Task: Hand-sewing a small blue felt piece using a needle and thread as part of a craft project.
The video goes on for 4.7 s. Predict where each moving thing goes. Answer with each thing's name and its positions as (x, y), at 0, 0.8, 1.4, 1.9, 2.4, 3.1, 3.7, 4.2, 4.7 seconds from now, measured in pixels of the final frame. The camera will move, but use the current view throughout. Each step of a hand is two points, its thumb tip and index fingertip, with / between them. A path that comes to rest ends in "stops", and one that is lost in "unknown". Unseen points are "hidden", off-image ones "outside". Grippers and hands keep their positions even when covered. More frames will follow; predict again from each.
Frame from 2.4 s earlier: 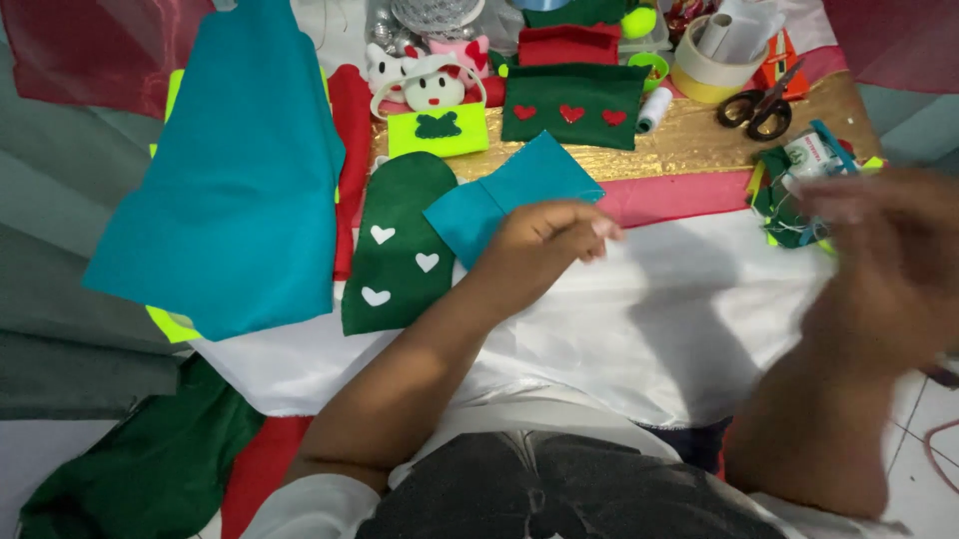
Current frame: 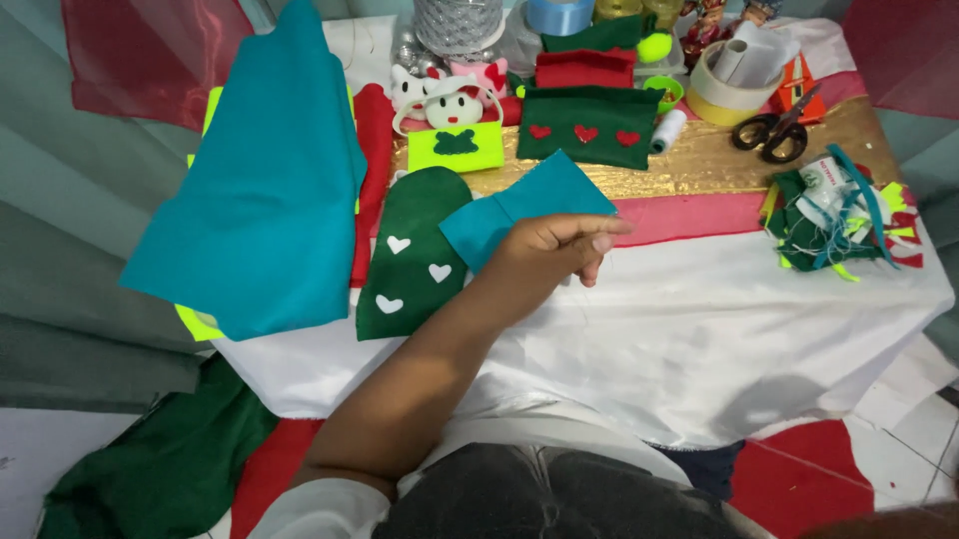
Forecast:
black-handled scissors: (781, 126) (774, 130) (820, 111) (708, 302) (686, 282) (684, 277) (696, 205) (687, 201) (687, 201)
length of white thread: (613, 237) (599, 217) (622, 240) (616, 239) (615, 241) (615, 241) (615, 242) (615, 252) (622, 232)
left hand: (605, 238)/(625, 230) (610, 229)/(614, 179) (622, 250)/(643, 200) (616, 249)/(637, 204) (618, 252)/(639, 207) (617, 254)/(639, 207) (618, 252)/(632, 200) (619, 258)/(628, 197) (610, 257)/(623, 190)
right hand: (913, 470)/(910, 487) (774, 127)/(804, 109) (810, 92)/(852, 95) (714, 338)/(680, 280) (702, 300)/(664, 260) (703, 294)/(665, 264) (720, 212)/(720, 190) (616, 244)/(600, 236) (652, 202)/(643, 193)

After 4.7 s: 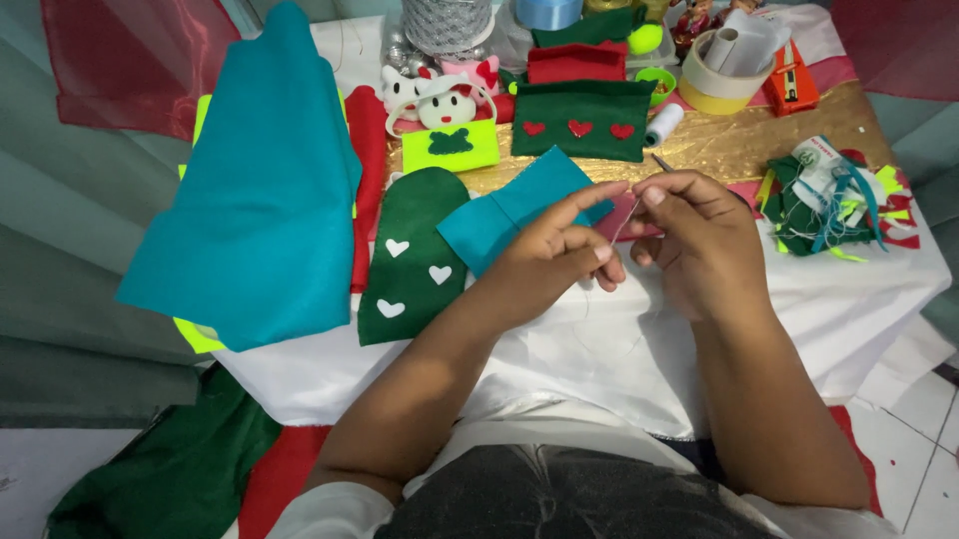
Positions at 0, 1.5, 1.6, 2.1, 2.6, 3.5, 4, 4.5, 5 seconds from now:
length of white thread: (620, 225) (602, 247) (609, 248) (625, 237) (633, 234) (615, 237) (613, 240) (616, 233) (614, 227)
left hand: (609, 251)/(621, 182) (606, 244)/(589, 147) (606, 249)/(597, 151) (594, 260)/(603, 155) (612, 252)/(610, 169) (601, 235)/(610, 256) (599, 225)/(613, 236) (596, 214)/(604, 227) (593, 204)/(604, 212)
right hand: (650, 193)/(640, 184) (611, 243)/(604, 231) (612, 241)/(606, 235) (644, 220)/(639, 222) (657, 213)/(659, 216) (596, 264)/(594, 264) (608, 263)/(609, 259) (624, 231)/(624, 222) (630, 232)/(629, 225)

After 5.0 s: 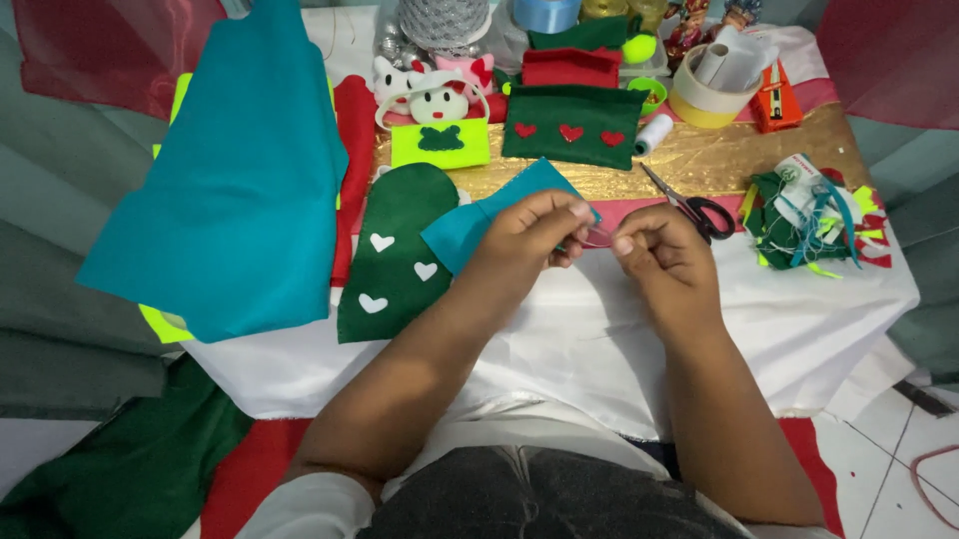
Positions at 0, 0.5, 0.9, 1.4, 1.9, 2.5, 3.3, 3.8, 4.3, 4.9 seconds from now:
length of white thread: (602, 234) (616, 249) (608, 227) (603, 240) (597, 238) (593, 234) (591, 236) (602, 231) (601, 231) (616, 235)
left hand: (583, 209)/(593, 218) (600, 248)/(610, 238) (589, 241)/(598, 236) (588, 236)/(597, 234) (588, 240)/(596, 231) (582, 233)/(594, 233) (580, 224)/(585, 232) (581, 236)/(597, 225) (582, 232)/(597, 234) (592, 248)/(604, 238)
right hand: (617, 239)/(617, 232) (621, 242)/(621, 235) (632, 233)/(632, 233) (614, 228)/(616, 223) (601, 232)/(611, 214) (596, 230)/(592, 229) (600, 240)/(597, 234) (609, 235)/(612, 224) (604, 239)/(609, 228) (611, 233)/(609, 225)

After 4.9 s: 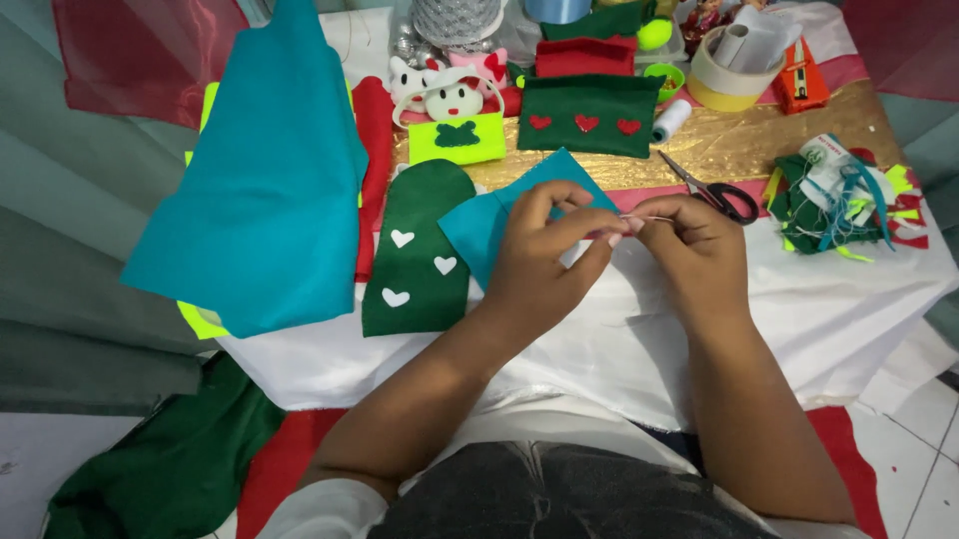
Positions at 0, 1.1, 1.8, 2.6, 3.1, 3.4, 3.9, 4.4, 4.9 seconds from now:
length of white thread: (632, 220) (621, 227) (619, 229) (615, 229) (620, 234) (619, 239) (618, 235) (612, 228) (606, 222)
left hand: (609, 234)/(621, 223) (601, 242)/(605, 243) (598, 233)/(607, 234) (594, 223)/(602, 226) (603, 231)/(610, 228) (601, 229)/(609, 225) (601, 227)/(609, 225) (595, 224)/(606, 222) (581, 218)/(592, 215)
right hand: (628, 218)/(626, 210) (626, 225)/(625, 218) (625, 230)/(628, 216) (623, 228)/(615, 218) (668, 218)/(656, 168) (637, 237)/(616, 227) (636, 236)/(625, 246) (624, 230)/(614, 232) (622, 228)/(615, 230)

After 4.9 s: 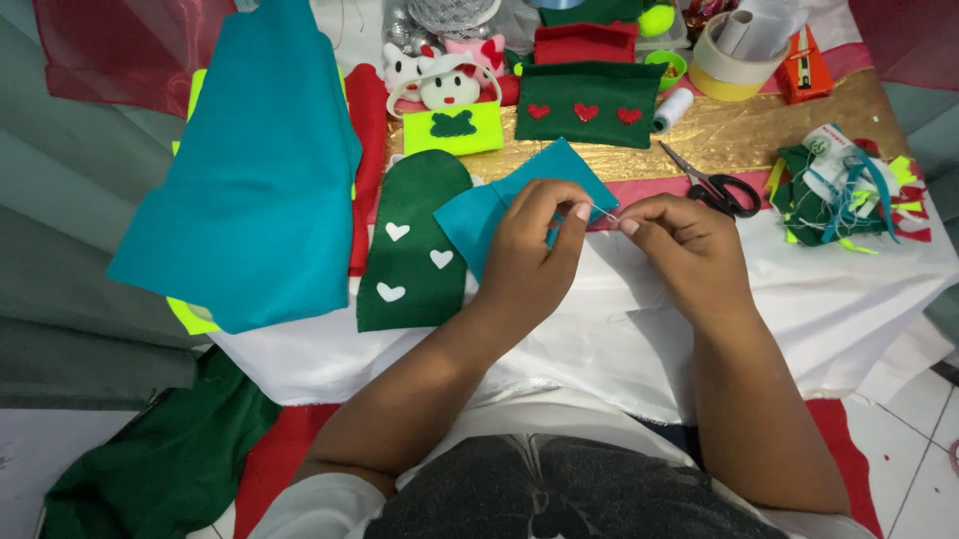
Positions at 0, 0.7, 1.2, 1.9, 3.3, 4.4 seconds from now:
length of white thread: (605, 213) (603, 208) (618, 215) (616, 206) (606, 232) (593, 230)
left hand: (581, 208)/(592, 206) (567, 201)/(580, 193) (609, 220)/(615, 210) (596, 214)/(607, 204) (595, 221)/(609, 214) (585, 199)/(595, 195)
right hand: (622, 220)/(614, 221) (628, 220)/(619, 223) (623, 215)/(615, 214) (602, 229)/(596, 225) (584, 256)/(598, 263) (593, 254)/(586, 244)

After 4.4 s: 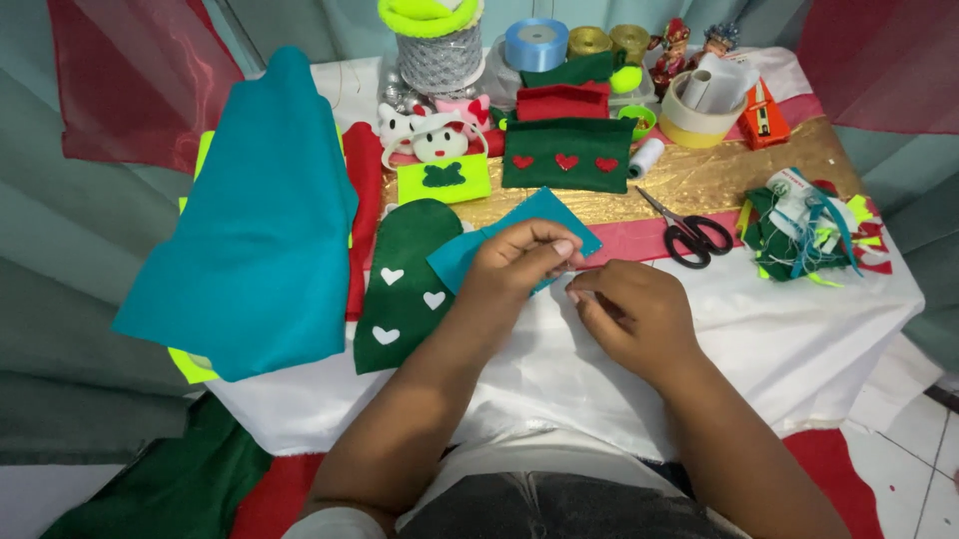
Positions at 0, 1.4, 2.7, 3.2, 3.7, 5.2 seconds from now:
length of white thread: (575, 271) (592, 265) (589, 265) (587, 274) (601, 280) (614, 262)
left hand: (566, 244)/(576, 239) (579, 267)/(585, 257) (582, 270)/(587, 240) (570, 258)/(581, 229) (590, 277)/(596, 266) (573, 268)/(583, 269)
right hand: (577, 294)/(571, 285) (598, 273)/(607, 255) (585, 277)/(597, 260) (605, 268)/(608, 268) (606, 271)/(608, 268) (654, 263)/(645, 286)

